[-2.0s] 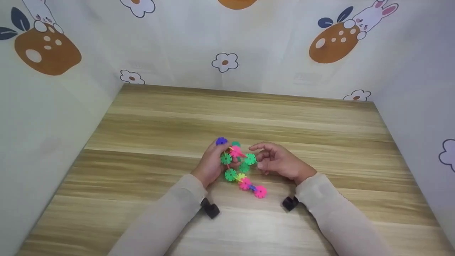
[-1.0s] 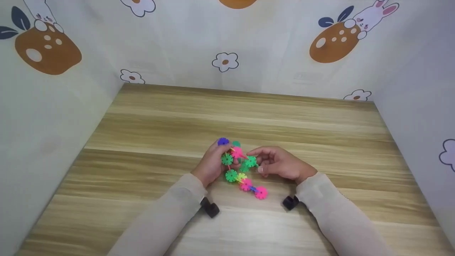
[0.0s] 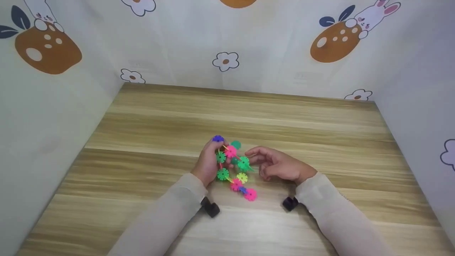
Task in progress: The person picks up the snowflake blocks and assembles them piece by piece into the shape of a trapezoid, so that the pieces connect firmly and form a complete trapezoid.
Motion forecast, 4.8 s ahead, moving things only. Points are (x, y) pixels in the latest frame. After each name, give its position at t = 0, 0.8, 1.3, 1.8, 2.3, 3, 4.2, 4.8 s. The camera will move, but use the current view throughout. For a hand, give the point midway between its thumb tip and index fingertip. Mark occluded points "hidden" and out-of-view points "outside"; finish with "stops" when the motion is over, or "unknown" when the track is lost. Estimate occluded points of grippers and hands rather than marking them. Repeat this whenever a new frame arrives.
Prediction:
multicolored snowflake block assembly: (232, 165) (232, 162) (232, 160) (233, 160) (235, 162) (236, 164) (237, 161) (240, 158)
light green snowflake block: (245, 169) (254, 171) (257, 168) (259, 166) (259, 167) (260, 171) hidden hidden
right hand: (251, 166) (256, 173) (258, 169) (257, 164) (255, 164) (252, 164) (243, 178) (247, 171)

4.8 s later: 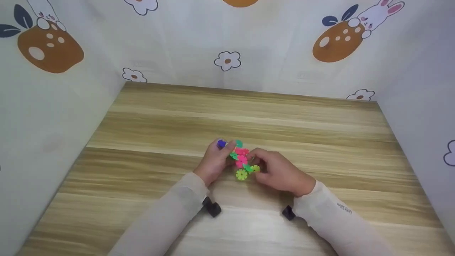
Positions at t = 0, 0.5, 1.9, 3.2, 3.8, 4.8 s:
multicolored snowflake block assembly: (241, 158) (254, 150) (267, 162) (270, 160) (270, 155) (271, 153)
light green snowflake block: hidden hidden (255, 182) (253, 175) (250, 165) (249, 161)
yellow snowflake block: (242, 174) (242, 174) (242, 174) (243, 178) (242, 168) (243, 165)
left hand: (230, 145) (233, 146) (239, 153) (237, 179) (235, 172) (236, 170)
right hand: (248, 170) (259, 151) (260, 152) (263, 147) (269, 139) (269, 137)

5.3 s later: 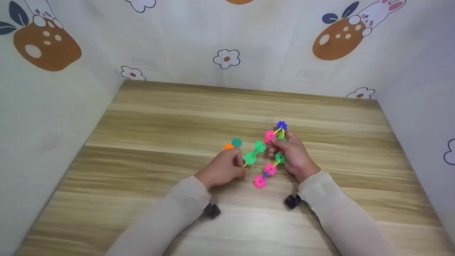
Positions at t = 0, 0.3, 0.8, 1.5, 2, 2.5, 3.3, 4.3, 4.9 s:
dark green snowflake block: hidden hidden hidden hidden (237, 158) (236, 165) (237, 169) (239, 169) (239, 172)
left hand: (241, 171) (246, 167) (249, 167) (237, 150) (232, 160) (232, 167) (233, 170) (242, 161) (242, 164)

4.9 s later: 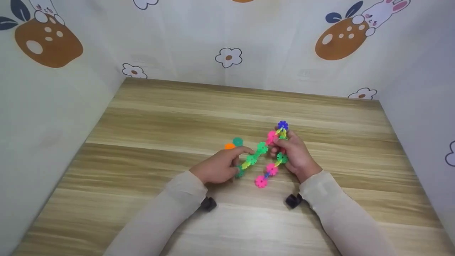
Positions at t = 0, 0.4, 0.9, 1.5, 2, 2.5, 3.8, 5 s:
light green snowflake block: (251, 159) (251, 159) (251, 159) (252, 159) (252, 160) (252, 161) (250, 152) (253, 143)
yellow snowflake block: (246, 165) (246, 165) (246, 165) (247, 165) (246, 166) (246, 167) (244, 157) (246, 147)
dark green snowflake block: (240, 171) (240, 172) (240, 172) (241, 172) (242, 174) (240, 174) (237, 162) (238, 151)
left hand: (243, 163) (244, 164) (243, 164) (244, 164) (246, 165) (245, 167) (226, 164) (229, 160)
right hand: (271, 135) (272, 135) (271, 134) (272, 135) (271, 135) (271, 135) (274, 133) (281, 130)

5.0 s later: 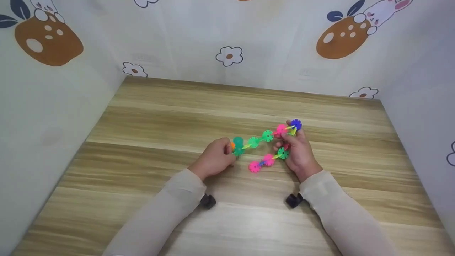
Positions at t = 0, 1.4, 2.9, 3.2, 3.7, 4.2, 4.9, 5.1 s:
light green snowflake block: (254, 142) (249, 143) (247, 147) stops
yellow snowflake block: (247, 146) (243, 148) (240, 151) stops
left hand: (229, 159) (240, 157) (239, 159) stops

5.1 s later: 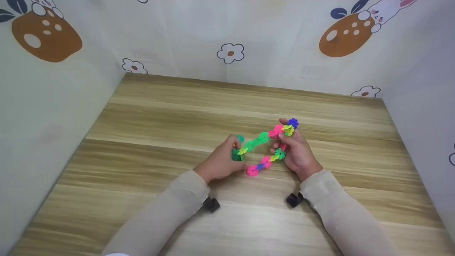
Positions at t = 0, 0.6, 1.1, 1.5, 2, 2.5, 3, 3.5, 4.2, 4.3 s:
light green snowflake block: (249, 146) (253, 137) (253, 136) (253, 132) (253, 130) (251, 130) (247, 135) (247, 143) stops
yellow snowflake block: (242, 151) (246, 141) (246, 140) (245, 136) (246, 133) (243, 133) (240, 138) hidden hidden hidden
dark green snowflake block: (236, 154) (238, 144) (238, 144) (238, 139) (237, 135) (234, 135) (232, 140) hidden hidden hidden
left hand: (241, 159) (243, 160) (245, 158) (244, 156) (246, 159) (251, 158) (249, 166) (248, 163) (248, 158) (248, 157)
right hand: (276, 128) (281, 128) (279, 128) (282, 128) (284, 127) (280, 128) (276, 132) (270, 136) (272, 137) (277, 136)

